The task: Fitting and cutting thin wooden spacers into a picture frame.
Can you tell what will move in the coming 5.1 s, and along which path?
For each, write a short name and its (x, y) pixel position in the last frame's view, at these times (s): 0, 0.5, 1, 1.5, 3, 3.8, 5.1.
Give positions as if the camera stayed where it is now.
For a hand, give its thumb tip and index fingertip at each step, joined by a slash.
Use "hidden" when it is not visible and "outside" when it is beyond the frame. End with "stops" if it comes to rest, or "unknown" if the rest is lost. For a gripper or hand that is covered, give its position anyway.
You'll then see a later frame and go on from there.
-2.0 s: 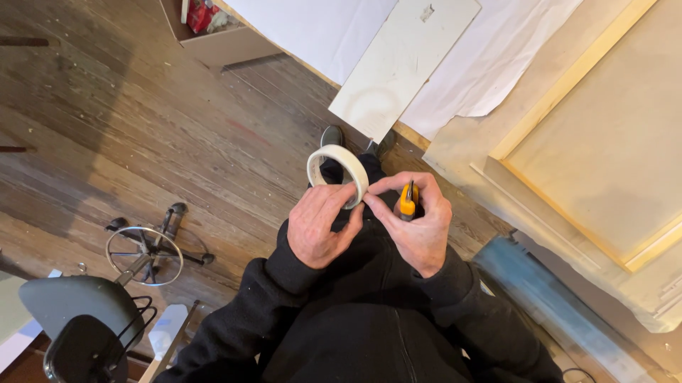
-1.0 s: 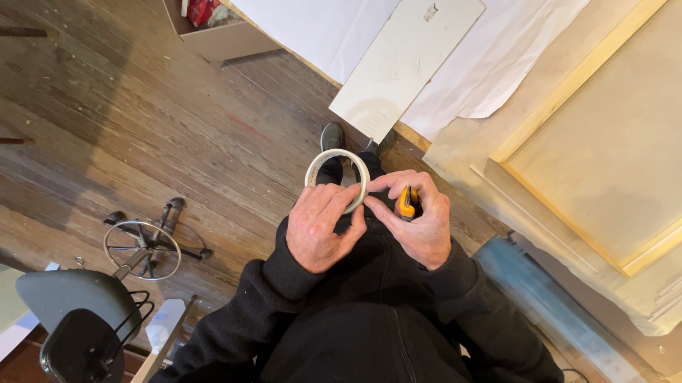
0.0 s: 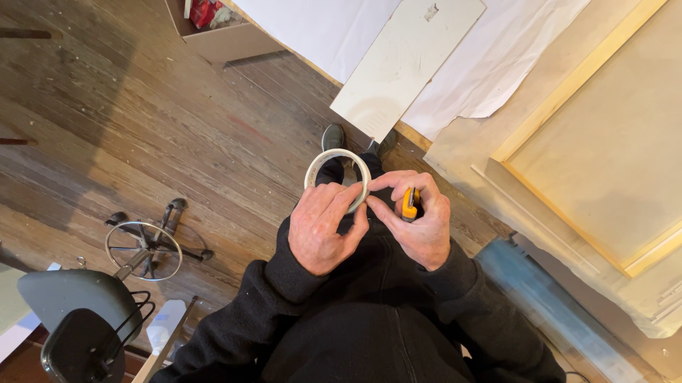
roll of white tape: (337, 181) (340, 180) (342, 183) (346, 187) (351, 158) stops
yellow and black utility knife: (410, 204) (413, 206) (417, 208) (406, 186) (407, 108) (406, 108) (398, 130)
left hand: (364, 200)/(365, 188) (367, 202)/(366, 189) (368, 206)/(369, 192) (361, 201)/(356, 183) (363, 153)/(359, 145) (362, 152)/(360, 145) (360, 150)/(359, 137)
right hand: (368, 194)/(396, 198) (369, 194)/(396, 197) (372, 199)/(400, 200) (369, 187)/(390, 184) (386, 116)/(399, 104) (387, 116)/(400, 102) (372, 129)/(400, 123)

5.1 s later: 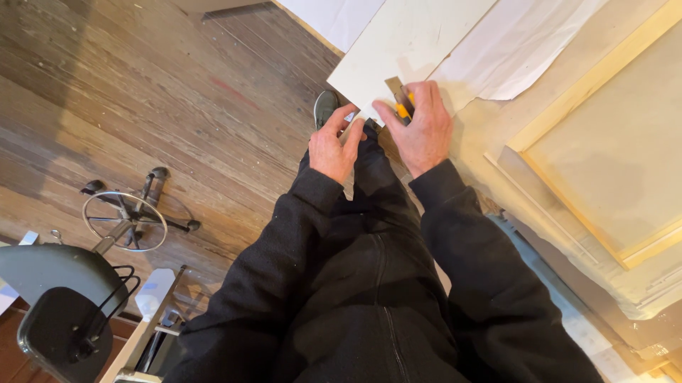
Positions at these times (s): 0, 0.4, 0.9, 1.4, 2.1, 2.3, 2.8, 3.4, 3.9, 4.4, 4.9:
roll of white tape: (350, 128) (348, 126) (348, 126) (350, 126) (351, 127) (351, 127) (351, 126) (350, 127) (351, 125) (357, 119) (359, 116)
yellow and black utility knife: (403, 103) (404, 100) (392, 105) (413, 153) (389, 127) (386, 125) hidden hidden hidden hidden hidden
left hand: (359, 124)/(357, 109) (358, 124)/(357, 105) (354, 123)/(359, 103) (359, 127)/(336, 87) (358, 131)/(347, 85) (358, 131)/(347, 85) (357, 132)/(347, 86) (356, 132)/(347, 86) (357, 132)/(345, 85) (359, 127)/(350, 80) (357, 123)/(352, 75)
right hand: (373, 100)/(405, 95) (376, 99)/(409, 92) (358, 114)/(396, 97) (403, 168)/(411, 124) (405, 148)/(387, 111) (405, 146)/(386, 112) (404, 145)/(386, 111) (403, 144)/(385, 111) stops

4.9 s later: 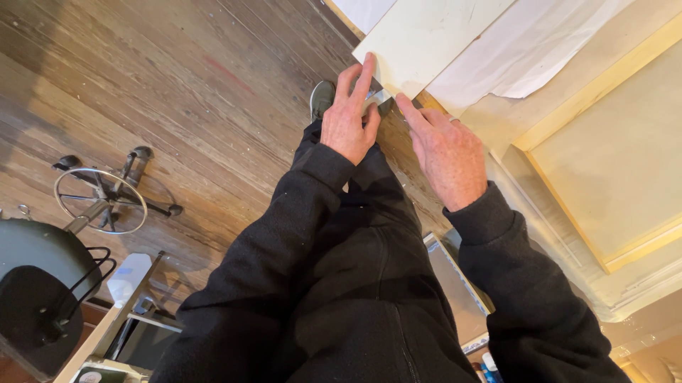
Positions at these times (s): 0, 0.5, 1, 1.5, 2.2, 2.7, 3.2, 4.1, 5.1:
roll of white tape: (372, 103) (372, 101) (372, 99) (374, 105) (351, 158) (359, 110) hidden hidden hidden
yellow and black utility knife: hidden hidden hidden (415, 129) (397, 162) (422, 131) (439, 114) (412, 107) (407, 113)
left hand: (368, 111)/(369, 58) (366, 111)/(368, 57) (365, 113)/(367, 55) (370, 114)/(369, 55) (352, 175)/(345, 138) (347, 145)/(354, 98) unknown
right hand: (419, 133)/(405, 94) (416, 130)/(404, 92) (412, 125)/(399, 86) (426, 148)/(417, 101) (354, 166)/(384, 153) (392, 115)/(405, 113) (435, 135)/(445, 85) (417, 125)/(407, 86) (415, 127)/(397, 91)

